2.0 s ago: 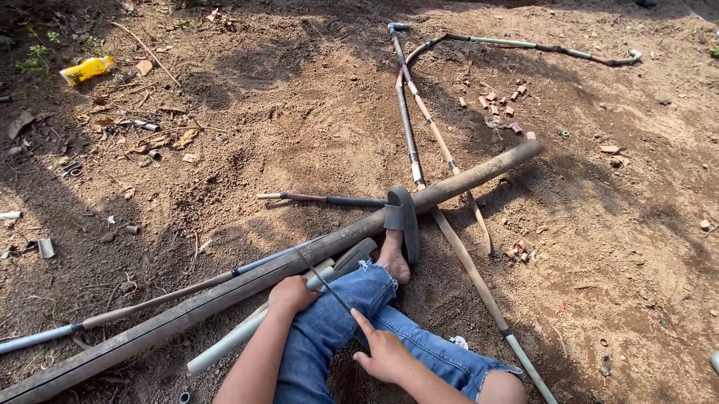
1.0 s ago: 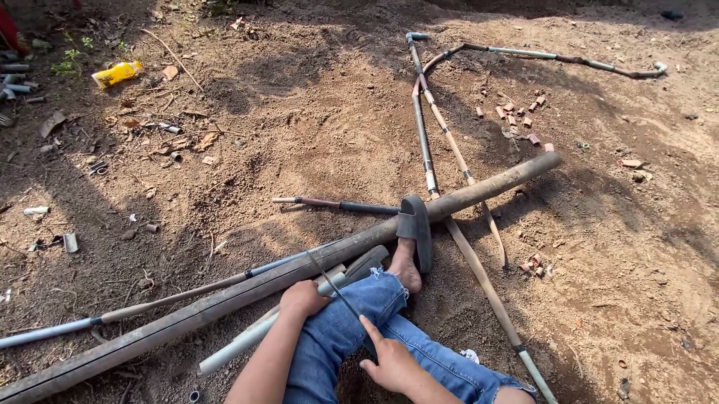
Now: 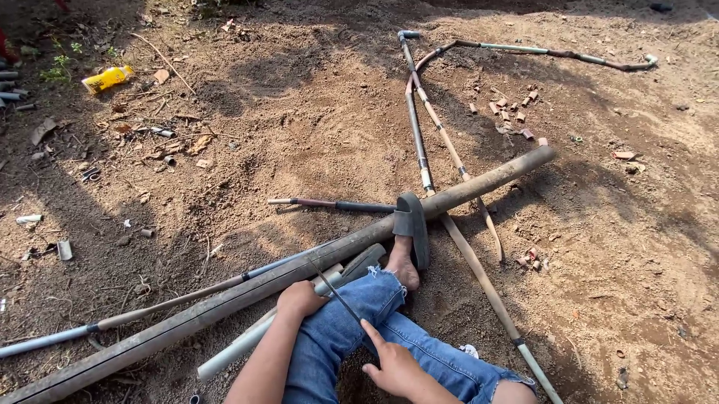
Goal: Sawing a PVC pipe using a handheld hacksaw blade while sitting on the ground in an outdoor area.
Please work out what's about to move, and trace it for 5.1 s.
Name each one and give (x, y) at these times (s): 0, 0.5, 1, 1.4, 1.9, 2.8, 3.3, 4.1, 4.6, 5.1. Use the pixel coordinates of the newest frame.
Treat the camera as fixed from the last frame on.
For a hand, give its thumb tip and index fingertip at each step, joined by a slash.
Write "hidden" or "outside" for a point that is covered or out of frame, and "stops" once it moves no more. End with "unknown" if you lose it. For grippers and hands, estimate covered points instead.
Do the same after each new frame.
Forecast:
right hand: (369, 368)/(365, 320) (365, 366)/(362, 317) (359, 373)/(361, 320) (368, 383)/(370, 327) (368, 379)/(369, 326) (369, 380)/(370, 325) (365, 378)/(366, 322) (362, 361)/(361, 310) (372, 363)/(363, 327) (383, 368)/(375, 357)

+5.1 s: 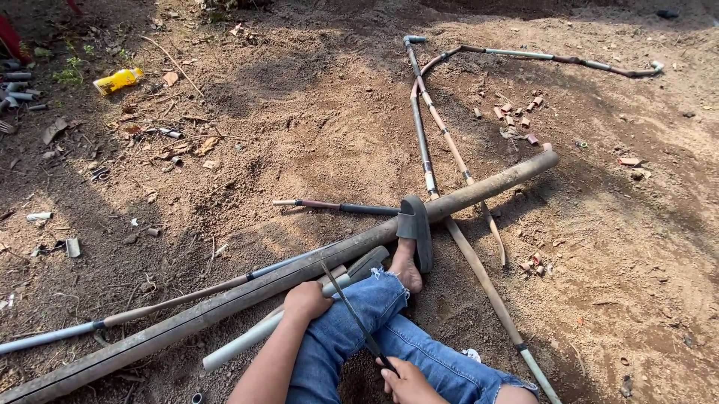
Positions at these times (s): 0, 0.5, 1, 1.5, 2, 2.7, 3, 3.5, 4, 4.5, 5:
left hand: (328, 303)/(318, 300) (328, 303)/(317, 301) (331, 294)/(320, 292) (328, 294)/(313, 300) (327, 284)/(325, 299) (328, 284)/(326, 297) (328, 286)/(323, 295) (330, 307)/(317, 304) stops
right hand: (386, 372)/(377, 361) (385, 370)/(381, 334) (384, 387)/(380, 344) (373, 388)/(373, 343) (379, 378)/(376, 335) (386, 384)/(381, 342) (380, 378)/(375, 336) (369, 378)/(366, 331) (359, 374)/(359, 324) (363, 379)/(364, 329) (362, 370)/(362, 321)

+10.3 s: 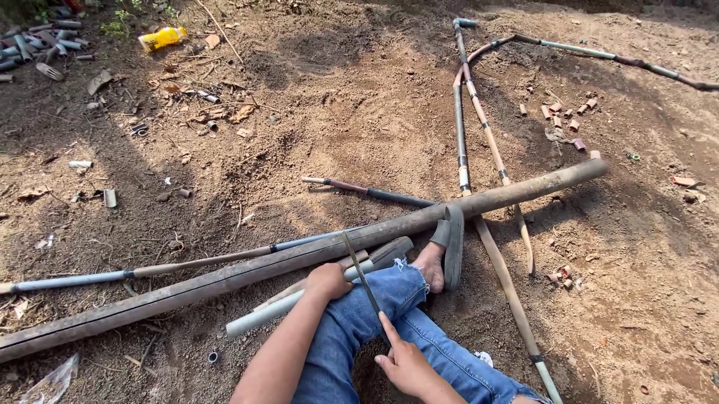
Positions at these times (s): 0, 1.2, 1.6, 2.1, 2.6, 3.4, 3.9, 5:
right hand: (380, 359)/(384, 311) (383, 374)/(389, 323) (379, 363)/(385, 313) (376, 359)/(383, 309) (378, 356)/(383, 308) (383, 373)/(393, 324) (380, 371)/(388, 321) (382, 366)/(387, 317)

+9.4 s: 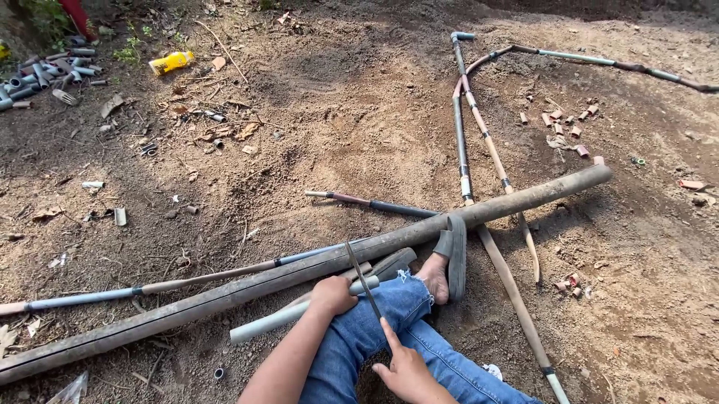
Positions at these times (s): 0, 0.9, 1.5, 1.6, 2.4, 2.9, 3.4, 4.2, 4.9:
handheld hacksaw blade: (371, 296) (373, 304) (373, 305) (374, 309) (373, 301) (372, 303) (376, 309) (372, 300) (217, 201)
right hand: (378, 367)/(386, 316) (381, 377)/(389, 324) (381, 377)/(389, 324) (383, 387)/(392, 333) (382, 369)/(389, 318) (382, 374)/(389, 322) (388, 382)/(395, 330) (383, 372)/(388, 320) (329, 325)/(306, 241)

